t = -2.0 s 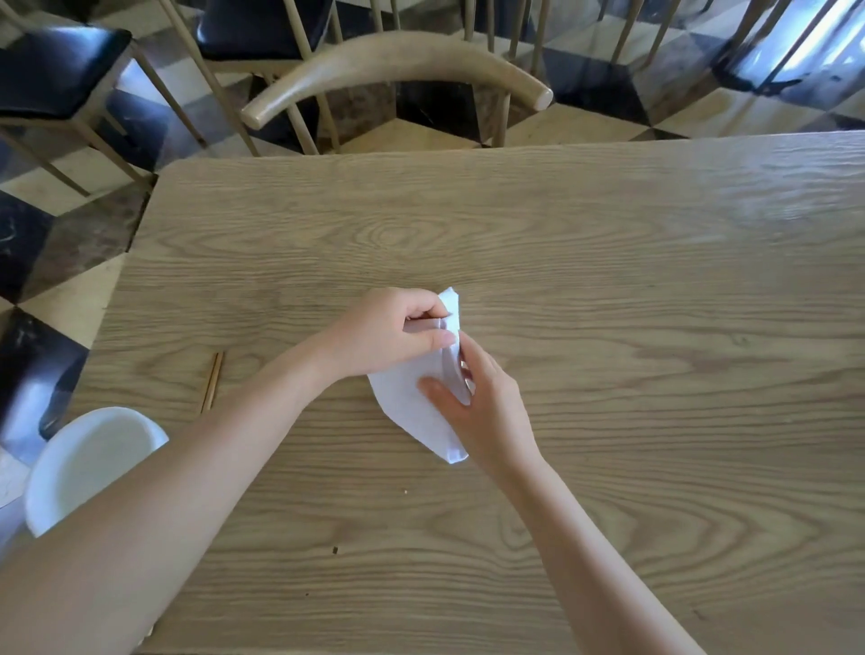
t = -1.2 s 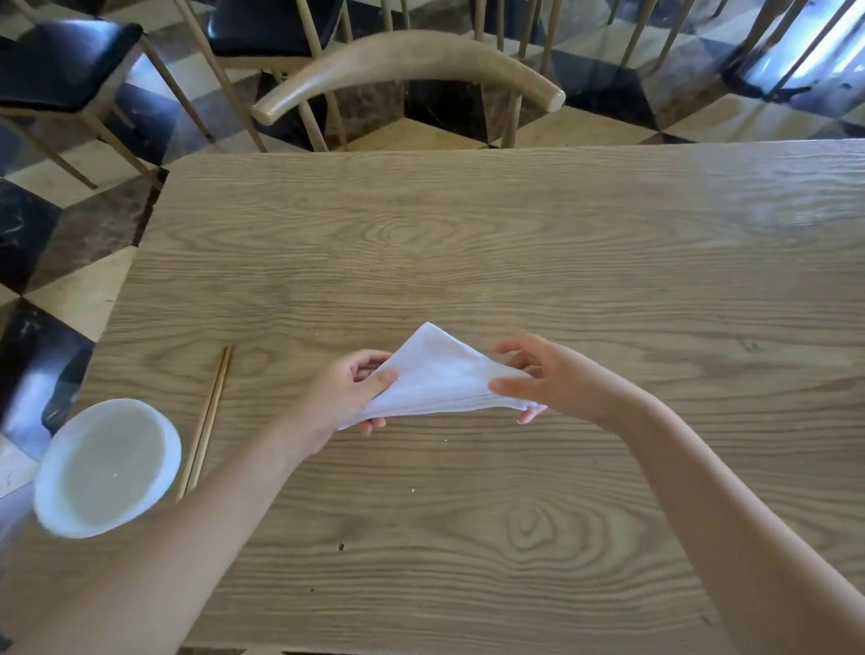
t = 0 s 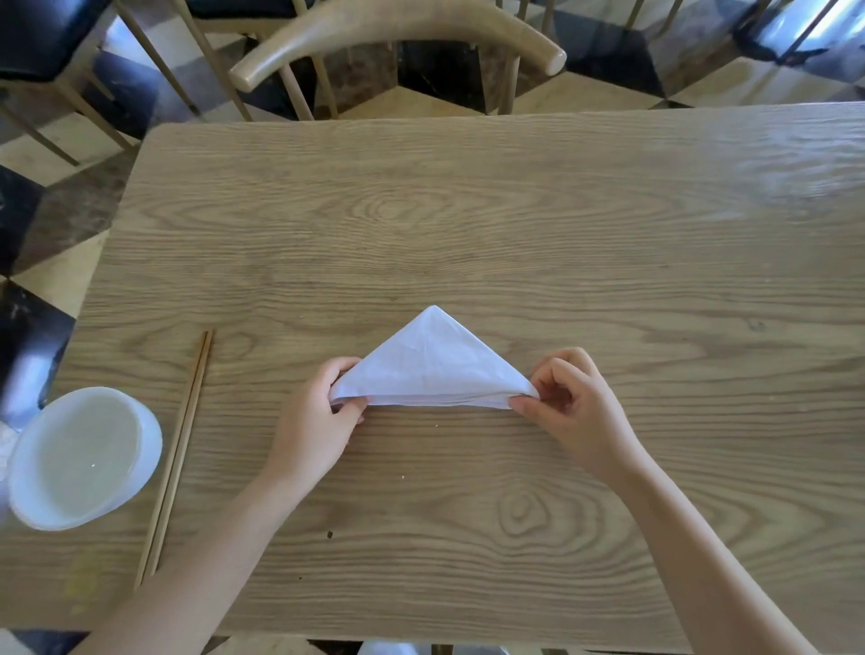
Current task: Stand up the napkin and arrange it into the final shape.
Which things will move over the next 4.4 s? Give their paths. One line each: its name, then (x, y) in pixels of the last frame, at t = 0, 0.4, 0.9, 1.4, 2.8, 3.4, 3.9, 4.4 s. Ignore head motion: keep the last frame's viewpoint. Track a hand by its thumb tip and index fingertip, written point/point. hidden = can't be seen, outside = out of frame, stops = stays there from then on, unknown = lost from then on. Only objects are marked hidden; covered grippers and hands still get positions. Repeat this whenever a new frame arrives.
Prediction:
white folded cloth napkin: (432, 366) (439, 365) (445, 365) (440, 368) (445, 370) (448, 384) (445, 391) (459, 382)
left hand: (363, 392)/(373, 366) (364, 397)/(367, 379) (386, 404)/(380, 364) (518, 413)/(529, 411) (519, 411)/(537, 411) (462, 360)/(458, 341) (449, 371)/(423, 360) (426, 427)/(420, 427)
right hand: (511, 404)/(534, 403) (536, 391)/(535, 389) (534, 387)/(534, 385) (533, 404)/(536, 409) (521, 406)/(530, 421) (527, 430)/(531, 410) (520, 408)/(528, 405) (536, 390)/(532, 395)

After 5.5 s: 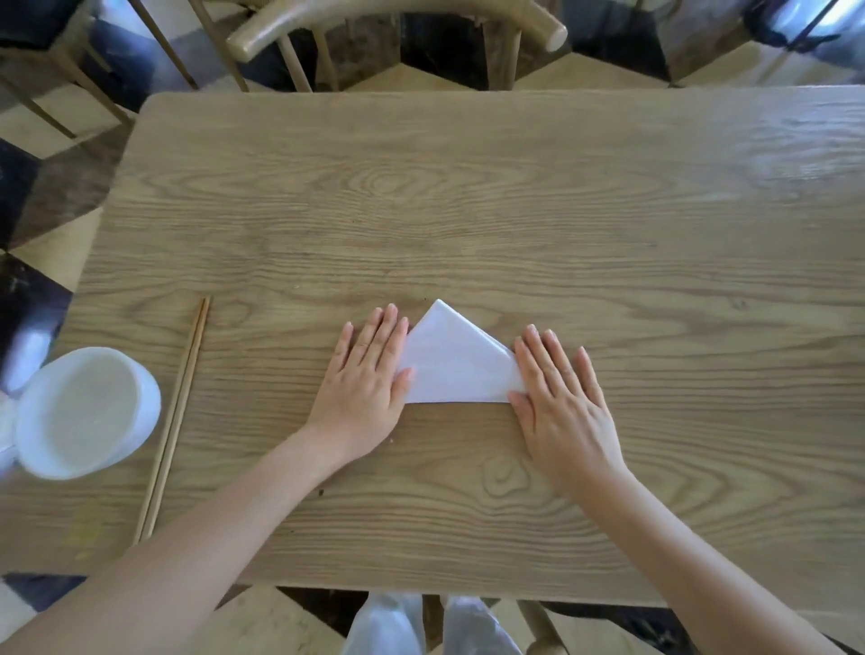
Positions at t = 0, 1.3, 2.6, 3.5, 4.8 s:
white folded cloth napkin: (449, 362) (354, 350) (239, 400) (275, 420) (254, 436)
left hand: (407, 364)/(397, 324) (296, 432)/(290, 438) (204, 457)/(219, 407) (238, 521)/(227, 509) (246, 532)/(233, 534)
right hand: (518, 387)/(525, 345) (427, 348)/(444, 349) (282, 392)/(266, 364) (345, 359)/(343, 358) (353, 325)/(351, 323)

